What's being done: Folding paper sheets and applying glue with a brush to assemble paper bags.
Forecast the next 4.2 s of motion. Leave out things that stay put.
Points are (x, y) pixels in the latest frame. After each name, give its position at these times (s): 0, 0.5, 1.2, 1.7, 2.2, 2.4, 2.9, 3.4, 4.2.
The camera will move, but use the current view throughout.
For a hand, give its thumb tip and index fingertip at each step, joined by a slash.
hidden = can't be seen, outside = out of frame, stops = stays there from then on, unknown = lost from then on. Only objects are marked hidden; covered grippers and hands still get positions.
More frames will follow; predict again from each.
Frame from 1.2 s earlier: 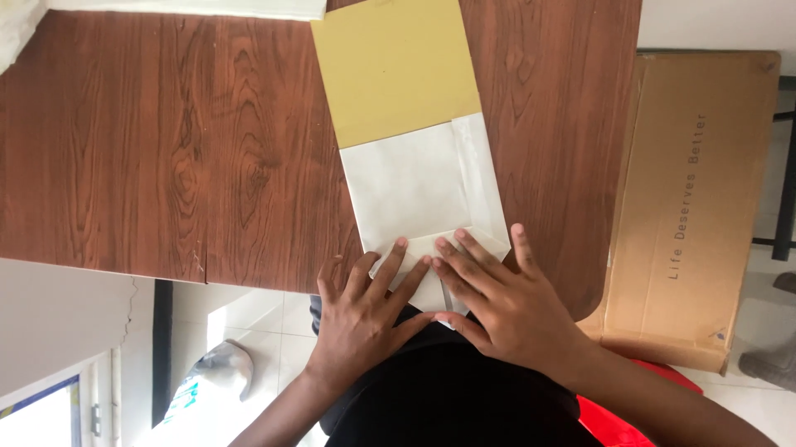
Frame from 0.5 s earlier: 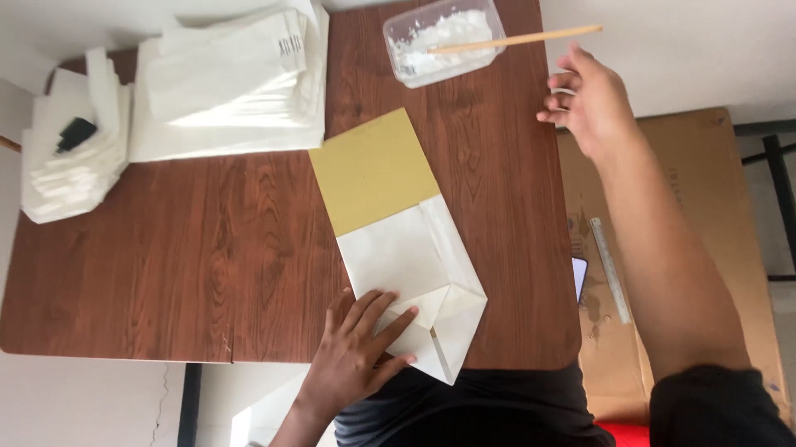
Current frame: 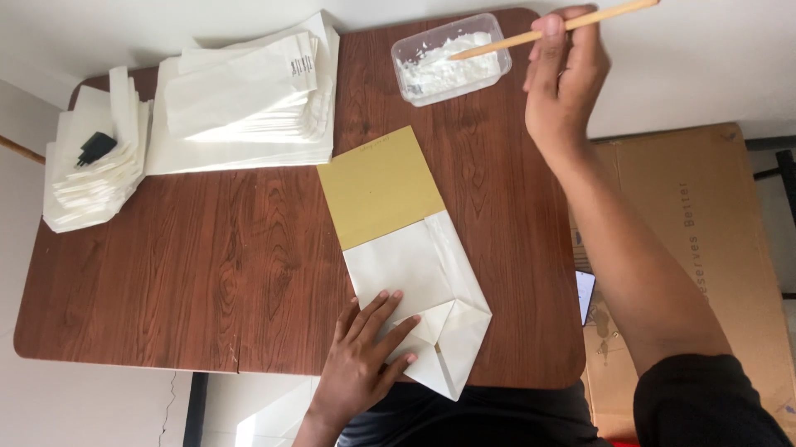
white paper bag with yellow card insert: (404, 255) (403, 243) (399, 224) stops
long wooden glue brush: (547, 30) (499, 51) (578, 387) (562, 398) (566, 401) (554, 389) (560, 401) (561, 403) (586, 379)
left hand: (413, 353)/(417, 319) (403, 329)/(416, 301) (408, 329)/(412, 281) (401, 319)/(412, 281) (392, 312)/(410, 282) (387, 309)/(408, 282) (388, 307)/(408, 282) (389, 307)/(408, 281) (406, 307)/(414, 288)
right hand: (549, 24)/(529, 35) (505, 47)/(498, 51) (639, 411)/(617, 396) (590, 413)/(577, 399) (595, 415)/(580, 396) (569, 404)/(557, 385) (579, 412)/(567, 396) (580, 412)/(574, 394) (621, 395)/(613, 384)

